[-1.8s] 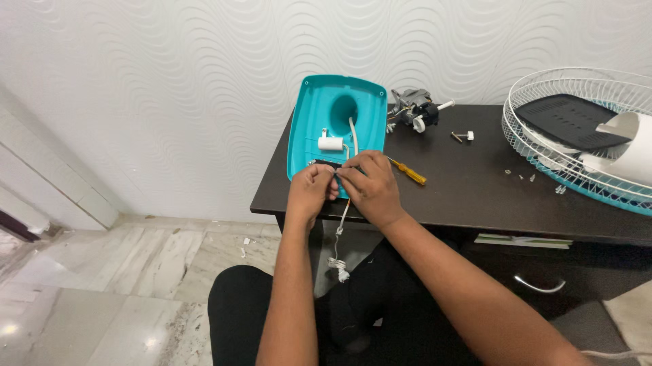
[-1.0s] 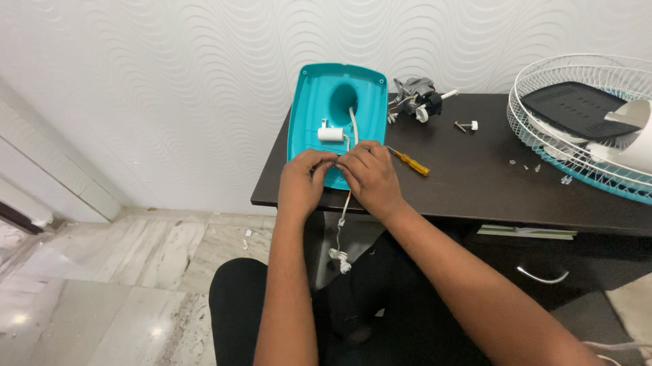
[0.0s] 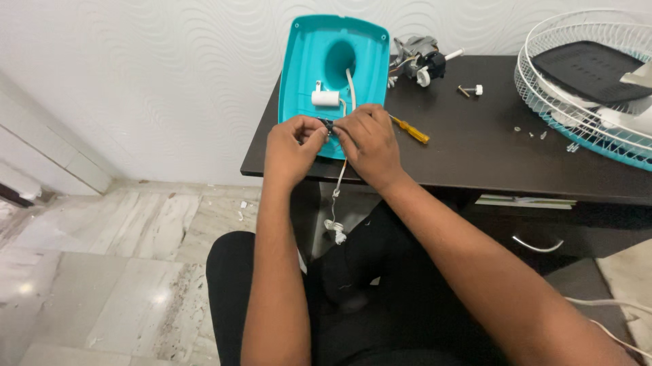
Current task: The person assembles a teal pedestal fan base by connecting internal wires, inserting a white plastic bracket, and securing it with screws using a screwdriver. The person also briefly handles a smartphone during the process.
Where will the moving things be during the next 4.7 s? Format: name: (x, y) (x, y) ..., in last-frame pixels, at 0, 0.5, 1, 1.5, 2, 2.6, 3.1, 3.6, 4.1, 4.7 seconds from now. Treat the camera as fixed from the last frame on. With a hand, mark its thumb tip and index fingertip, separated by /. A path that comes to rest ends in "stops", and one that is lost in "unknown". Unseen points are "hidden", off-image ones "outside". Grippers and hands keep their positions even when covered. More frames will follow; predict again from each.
teal fan base: (334, 81) (339, 87) (334, 74) (328, 80) (329, 74) (331, 70) (319, 75) (306, 67) (303, 50) (282, 41)
white power cord: (334, 210) (337, 205) (351, 188) (326, 213) (318, 173) (333, 180) (320, 214) (311, 172) (311, 172) hidden
white plastic bracket: hidden hidden hidden hidden hidden (383, 45) (383, 45) (383, 45) (374, 53) (372, 67)
left hand: (326, 127)/(324, 128) (346, 223)/(326, 201) (367, 197)/(356, 206) (315, 130)/(323, 142) (321, 118)/(337, 122) (316, 95)/(327, 83) (327, 109)/(327, 93) (345, 79)/(272, 45) (320, 90)/(297, 49) (284, 53)/(244, 17)
right hand: (337, 130)/(338, 124) (340, 128)/(343, 123) (370, 96)/(386, 78) (365, 104)/(386, 78) (347, 107)/(355, 86) (350, 106)/(358, 89) (355, 113)/(347, 91) (324, 125)/(353, 70) (380, 48)/(387, 34) (373, 89)/(373, 66)

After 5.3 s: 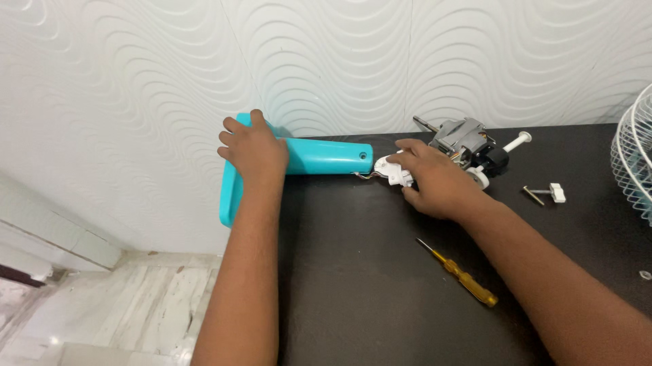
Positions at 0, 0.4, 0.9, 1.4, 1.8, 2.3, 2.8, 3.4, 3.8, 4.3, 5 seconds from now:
teal fan base: (285, 158) (288, 154) (270, 160) (244, 191) (244, 190) (246, 183) (246, 182) (247, 187) (249, 180) (250, 183) (225, 187)
white plastic bracket: (392, 170) (388, 169) (383, 170) (377, 176) (374, 176) (375, 176) (369, 179) (371, 182) (369, 170) (367, 171) (375, 183)
left hand: (277, 141)/(254, 118) (296, 151)/(277, 143) (347, 185)/(339, 146) (334, 208)/(324, 176) (336, 211)/(334, 176) (337, 201)/(335, 170) (345, 207)/(346, 169) (355, 186)/(353, 177) (357, 177)/(351, 166) (353, 185)/(338, 167) (322, 216)/(310, 180)
right hand: (405, 193)/(388, 158) (391, 191)/(383, 156) (391, 198)/(384, 145) (392, 208)/(381, 164) (391, 207)/(374, 157) (386, 208)/(372, 161) (380, 209)/(364, 160) (377, 207)/(372, 166) (377, 191)/(383, 179) (375, 190)/(383, 179) (380, 203)/(384, 189)

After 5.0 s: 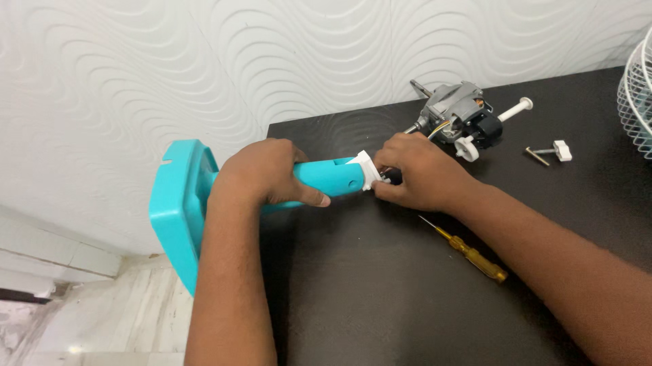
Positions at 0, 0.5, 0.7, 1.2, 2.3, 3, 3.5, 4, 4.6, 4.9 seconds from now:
teal fan base: (209, 195) (229, 183) (238, 176) (249, 178) (245, 182) (243, 178) (245, 176) (243, 177) stops
white plastic bracket: (368, 170) (373, 173) (372, 166) (370, 161) (370, 163) (370, 157) (372, 157) (372, 156) (366, 155) (364, 152)
long metal bolt: (537, 157) (537, 157) (537, 157) (537, 157) (537, 157) (537, 157) (537, 157) (536, 153) (358, 163) (334, 166)
left hand: (316, 213)/(300, 174) (334, 198)/(326, 168) (336, 184)/(349, 153) (351, 194)/(354, 141) (353, 185)/(357, 143) (353, 179)/(356, 137) (352, 178)/(358, 135) (351, 178)/(355, 134) (352, 178)/(354, 141) (350, 183)/(352, 146)
right hand: (377, 189)/(380, 173) (385, 185)/(388, 174) (386, 183)/(390, 170) (381, 180)/(383, 166) (378, 184)/(385, 169) (378, 173)/(386, 153) (561, 129)/(564, 118) (527, 149)/(530, 141) (366, 168)/(365, 156) (345, 165)/(346, 152)

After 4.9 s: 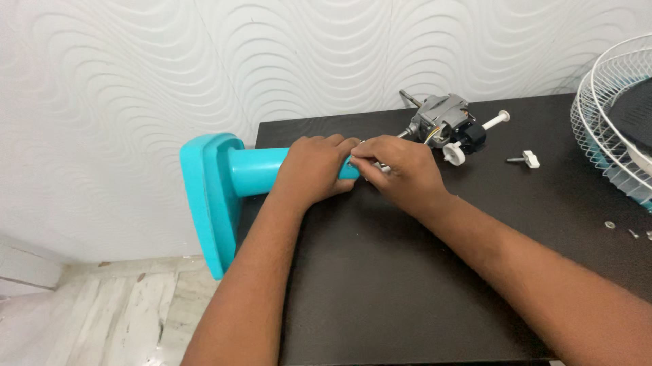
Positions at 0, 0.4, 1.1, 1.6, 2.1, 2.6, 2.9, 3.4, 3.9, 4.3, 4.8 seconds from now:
teal fan base: (241, 175) (243, 176) (243, 176) (241, 174) (241, 183) (239, 188) (232, 182) (222, 174) (240, 136) (242, 139) (276, 151)
white plastic bracket: (365, 153) (363, 148) (370, 162) (370, 160) (349, 175) (342, 177) (349, 180) (362, 175) (372, 175) (386, 171) (380, 164)
long metal bolt: (352, 160) (351, 163) (349, 168) hidden hidden hidden hidden hidden (362, 161) (375, 158) (375, 160)
left hand: (350, 183)/(354, 147) (349, 183)/(354, 146) (351, 183)/(356, 146) (354, 190)/(358, 146) (323, 168)/(316, 214) (321, 162)/(334, 176) (325, 162)/(331, 179) (337, 164)/(329, 164) (348, 174)/(337, 165) (351, 161)/(343, 157) (351, 166)/(338, 145)
right hand: (353, 162)/(355, 150) (357, 182)/(358, 175) (357, 176)/(357, 163) (355, 175)/(354, 136) (351, 191)/(344, 164) (346, 192)/(338, 164) (344, 197)/(343, 166) (350, 185)/(349, 158) (361, 180)/(360, 152) (373, 178)/(374, 152) (602, 216)/(597, 202)

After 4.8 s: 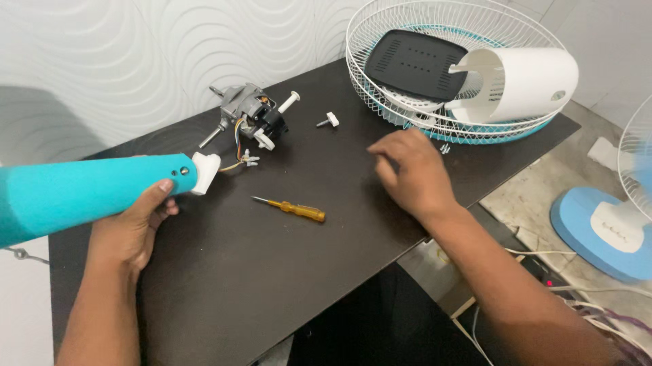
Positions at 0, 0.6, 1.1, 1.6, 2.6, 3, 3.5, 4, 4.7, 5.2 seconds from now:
teal fan base: (56, 196) outside (8, 194) (7, 198) outside outside outside outside outside outside
white plastic bracket: (205, 172) (210, 171) (210, 184) (198, 190) (196, 190) (199, 190) (199, 195) stops
left hand: (168, 184)/(149, 165) (167, 180)/(156, 171) (174, 191)/(167, 187) (167, 192)/(164, 193) (163, 189)/(160, 190) (162, 189)/(160, 189) (167, 191)/(164, 192) (164, 192)/(161, 193) stops
right hand: (379, 159)/(373, 150) (392, 164)/(388, 157) (247, 193)/(248, 184) (192, 190)/(189, 177) (189, 186)/(186, 175) (188, 185)/(184, 171) (189, 190)/(187, 179) (187, 189)/(190, 178) (193, 196)/(195, 181) (188, 195)/(190, 182)

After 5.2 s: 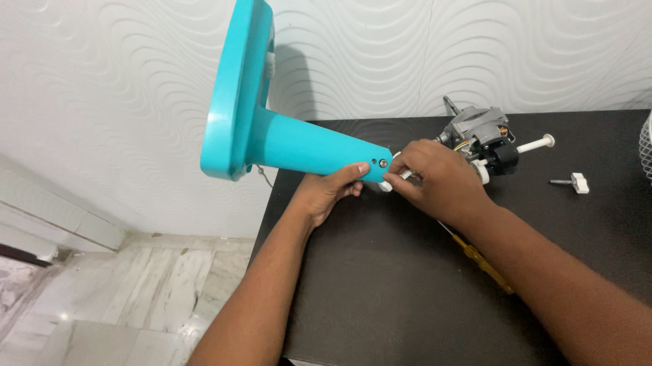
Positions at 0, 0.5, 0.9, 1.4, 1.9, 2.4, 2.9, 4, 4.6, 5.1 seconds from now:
teal fan base: (261, 132) (260, 132) (260, 131) (260, 128) (259, 127) (258, 128) (262, 126) (265, 136) (280, 140) (277, 144)
white plastic bracket: (390, 181) (388, 183) (388, 182) (386, 182) (386, 183) (383, 184) (385, 186) (385, 180) (396, 163) (387, 177)
left hand: (368, 166)/(363, 164) (366, 164)/(361, 163) (366, 164)/(362, 162) (366, 164)/(361, 162) (364, 165)/(358, 161) (361, 162)/(356, 153) (363, 166)/(358, 158) (374, 166)/(366, 156) (380, 166)/(367, 140) (382, 169)/(378, 156)
right hand: (387, 178)/(394, 168) (385, 178)/(391, 167) (386, 179)/(391, 170) (385, 179)/(391, 168) (385, 179)/(389, 167) (383, 181)/(384, 162) (383, 172)/(386, 165) (388, 169)/(393, 161) (399, 156)/(397, 165) (390, 171)/(394, 160)

